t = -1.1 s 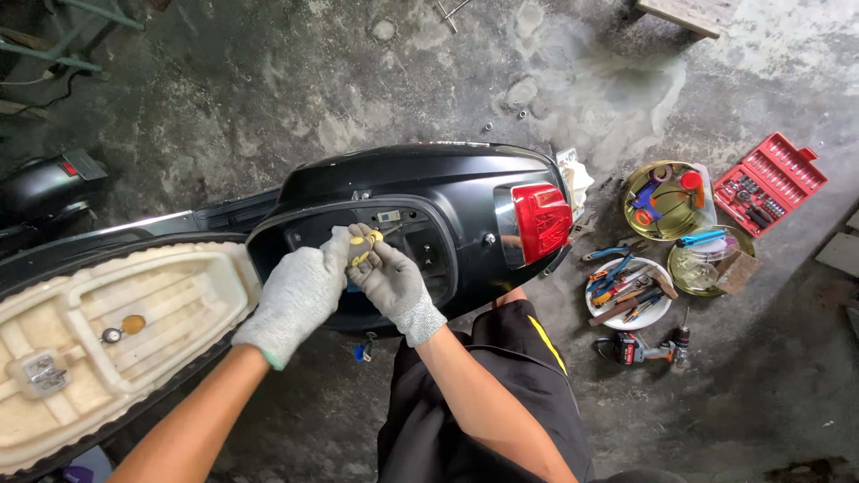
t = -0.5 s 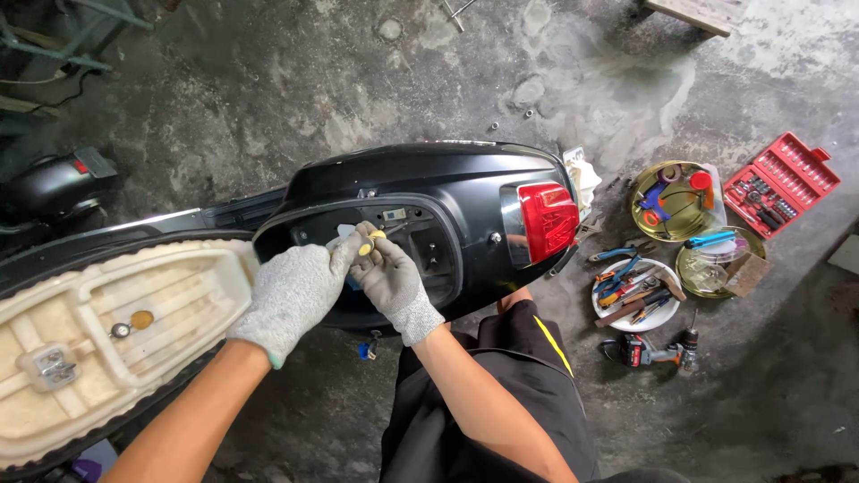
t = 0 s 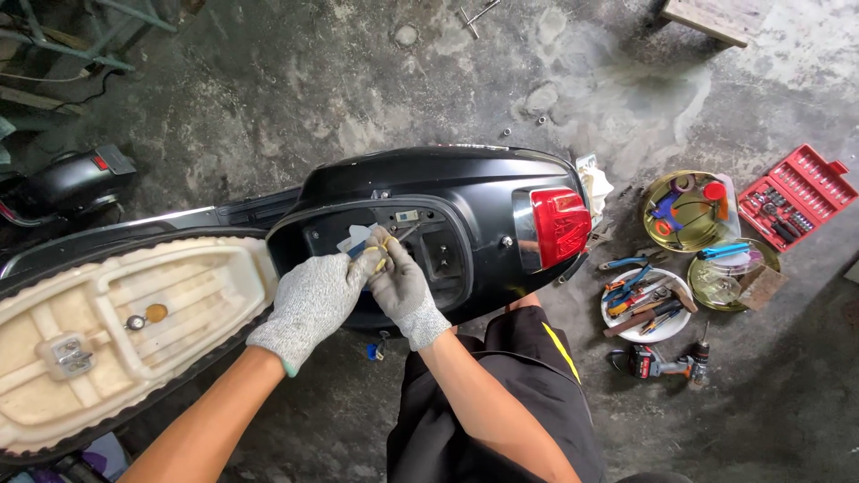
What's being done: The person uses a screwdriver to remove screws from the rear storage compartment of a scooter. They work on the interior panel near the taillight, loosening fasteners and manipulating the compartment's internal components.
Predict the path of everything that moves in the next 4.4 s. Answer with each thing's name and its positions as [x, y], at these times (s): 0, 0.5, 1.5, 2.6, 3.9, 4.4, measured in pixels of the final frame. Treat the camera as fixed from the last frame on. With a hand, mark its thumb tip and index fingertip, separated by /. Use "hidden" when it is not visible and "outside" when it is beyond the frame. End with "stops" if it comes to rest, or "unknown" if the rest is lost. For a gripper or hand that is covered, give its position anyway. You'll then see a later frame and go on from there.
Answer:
left hand: [369, 264]/[346, 262] [351, 251]/[340, 255] [377, 258]/[343, 283] [369, 261]/[367, 233] [382, 264]/[355, 261] [374, 259]/[348, 263]

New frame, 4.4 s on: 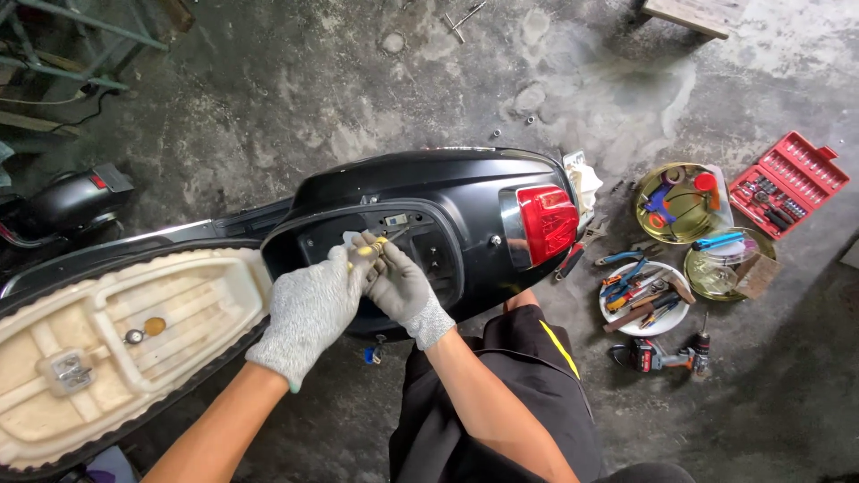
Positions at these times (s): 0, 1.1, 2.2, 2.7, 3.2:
yellow-handled screwdriver: [378, 243] [378, 241] [373, 246] [353, 256] [339, 260]
left hand: [361, 263]/[336, 268] [368, 277]/[350, 241] [373, 286]/[366, 243] [351, 262]/[329, 266] [325, 266]/[317, 265]
right hand: [390, 243]/[366, 237] [393, 232]/[369, 239] [451, 253]/[466, 249] stops

